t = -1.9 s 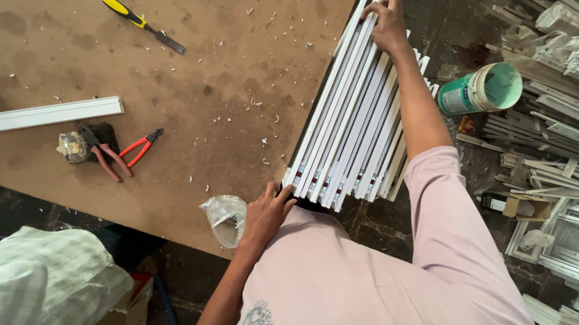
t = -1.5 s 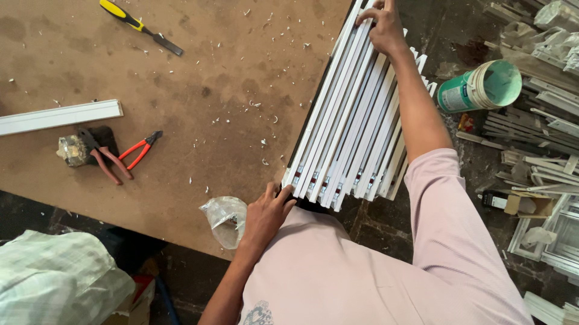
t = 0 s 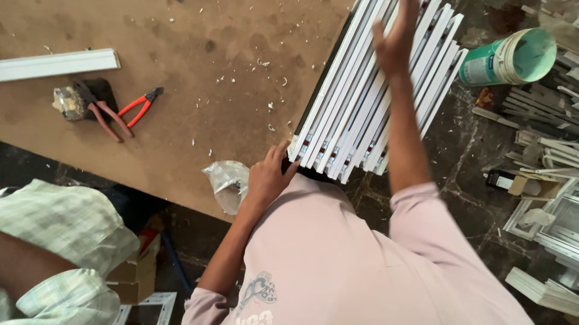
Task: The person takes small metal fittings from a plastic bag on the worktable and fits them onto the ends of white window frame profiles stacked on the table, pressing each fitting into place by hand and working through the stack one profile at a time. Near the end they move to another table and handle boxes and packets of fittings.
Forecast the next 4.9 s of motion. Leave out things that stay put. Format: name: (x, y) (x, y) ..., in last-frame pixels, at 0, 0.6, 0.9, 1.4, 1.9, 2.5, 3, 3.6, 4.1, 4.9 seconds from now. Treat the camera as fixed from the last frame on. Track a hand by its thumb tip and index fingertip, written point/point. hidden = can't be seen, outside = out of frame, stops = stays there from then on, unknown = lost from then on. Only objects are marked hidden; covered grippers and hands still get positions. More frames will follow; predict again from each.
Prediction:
clear plastic bag of metal fittings: (229, 185) (229, 185) (229, 185) (229, 185) (229, 185) (229, 185) (229, 185) (204, 143) (189, 139) (192, 138)
handful of small metal fittings: hidden hidden (267, 208) (272, 207) (266, 201) (239, 205) hidden hidden hidden hidden
left hand: (298, 164)/(287, 142) (294, 165)/(284, 153) (270, 189)/(273, 185) (276, 209)/(273, 195) (268, 205)/(267, 194) (234, 203)/(234, 195) (225, 213)/(205, 212) (167, 148)/(160, 139) (161, 167)/(159, 164) (308, 247)/(307, 245)
right hand: (376, 12)/outside (357, 149)/(356, 145) (328, 182)/(327, 175) (318, 202)/(315, 196) (312, 211)/(310, 207) (306, 212)/(301, 212) (302, 219)/(296, 217) (281, 225)/(279, 222) (279, 233)/(277, 229) (319, 254)/(315, 252)

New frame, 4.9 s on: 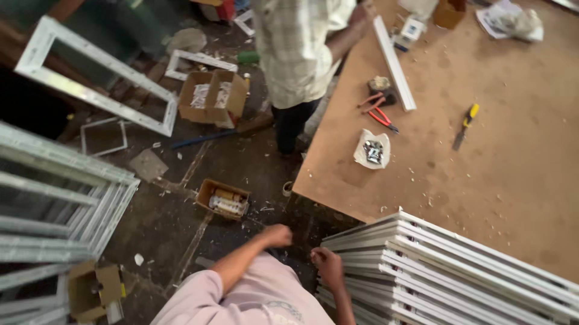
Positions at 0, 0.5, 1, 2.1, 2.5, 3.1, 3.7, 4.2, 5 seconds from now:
clear plastic bag of metal fittings: (372, 150) (372, 150) (372, 150) (372, 150) (372, 150) (372, 150) (363, 144) (345, 150) hidden
left hand: (297, 239)/(295, 240) (225, 240)/(217, 243) (166, 190)/(164, 202) (218, 220)/(216, 223) (208, 244)/(202, 251) (223, 185)/(219, 187) (171, 159)/(169, 172) (193, 89)/(193, 101) (226, 22)/(222, 32)
right hand: (310, 243)/(309, 240) (277, 225)/(287, 231) (222, 195)/(225, 204) (289, 200)/(314, 178) (293, 204)/(319, 177) (325, 158)/(334, 156) (329, 126)/(349, 129) (302, 118)/(309, 128) (319, 22)/(323, 32)

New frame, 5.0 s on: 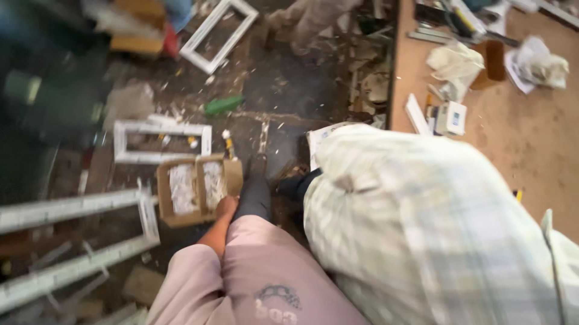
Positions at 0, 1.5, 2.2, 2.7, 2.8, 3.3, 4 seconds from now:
small white and blue cardboard box: (450, 119) (450, 119) (475, 111) (515, 79) (514, 80) (463, 123) (480, 107)
left hand: (245, 189)/(239, 196) (451, 106)/(467, 111) (488, 96)/(509, 111) (533, 48)/(562, 74) (531, 49)/(561, 75) (467, 115)/(493, 122) (462, 82)/(474, 87)
right hand: (390, 197)/(393, 201) (481, 189)/(484, 187) (432, 224)/(437, 217) (480, 114)/(479, 120) (484, 107)/(484, 113) (468, 88)/(464, 96) (485, 96)/(510, 100)

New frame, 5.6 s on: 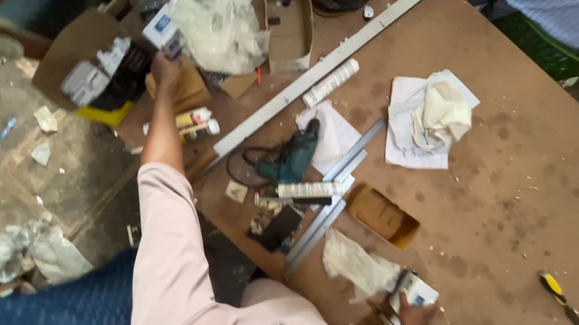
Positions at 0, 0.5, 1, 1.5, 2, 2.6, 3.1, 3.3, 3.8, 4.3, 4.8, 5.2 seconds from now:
small white and blue cardboard box: (415, 292) (417, 295) (419, 297) (420, 299) (422, 315) (423, 320) (422, 319) (422, 317) (423, 324) stops
small white and blue cardboard box: (163, 27) (169, 10) (169, 19) (326, 272) outside outside (351, 314) (344, 323) outside (347, 318) hidden hidden
cream translucent plastic bag: (356, 264) (356, 264) (356, 264) (356, 264) (356, 264) (356, 264) (356, 264) (356, 264) (360, 276) (394, 265) (340, 291) (344, 302)
left hand: (180, 41)/(174, 37) (187, 12)/outside (189, 22)/(153, 5) (303, 278)/(319, 238) outside/(342, 304) outside/(341, 294) (344, 317)/(355, 291) (338, 324)/(350, 301) outside/(354, 306) (335, 312)/(353, 295) (343, 316)/(353, 298) outside/(362, 313)

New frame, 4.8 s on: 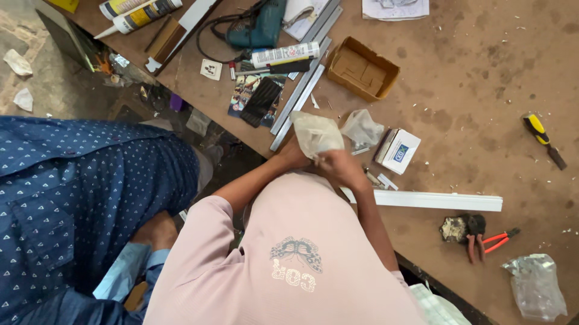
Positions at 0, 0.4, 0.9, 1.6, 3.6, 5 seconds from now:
small white and blue cardboard box: hidden hidden hidden (345, 156) (418, 174) (348, 151)
cream translucent plastic bag: (317, 135) (318, 137) (335, 121) (340, 116) stops
left hand: (321, 155)/(330, 136) (327, 162)/(336, 138) (340, 162)/(347, 143) (328, 165)/(336, 143) (324, 259)/(360, 254) (328, 150)/(337, 124)
right hand: (314, 158)/(314, 149) (321, 167)/(322, 164) (346, 139)/(352, 127) (339, 165)/(357, 152) outside (338, 149)/(370, 129)

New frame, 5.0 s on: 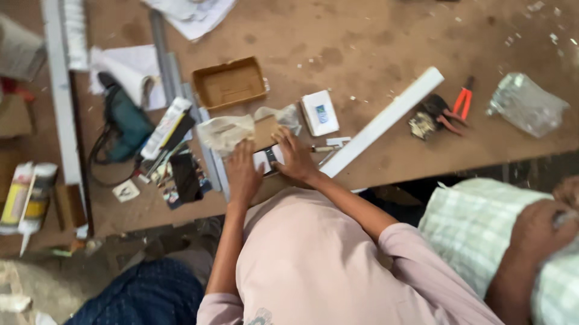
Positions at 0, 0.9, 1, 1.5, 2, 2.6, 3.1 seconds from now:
small white and blue cardboard box: (319, 113) (319, 113) (319, 113) (319, 113) (315, 104) (307, 120) (304, 108)
small white and blue cardboard box: (268, 159) (263, 159) (261, 159) (257, 159) (267, 158) (254, 151) (245, 176)
cream translucent plastic bag: (226, 132) (226, 132) (226, 132) (226, 132) (226, 132) (217, 151) (215, 181)
left hand: (263, 163)/(249, 139) (236, 174)/(231, 170) (245, 177)/(240, 175) (251, 167)/(248, 166) (266, 177)/(258, 150) (264, 166)/(241, 140) (265, 196)/(253, 185)
right hand: (264, 161)/(270, 124) (272, 179)/(257, 163) (272, 172)/(256, 160) (269, 167)/(258, 161) (292, 114)/(307, 89) (287, 126)/(310, 86) (285, 126)/(309, 87)

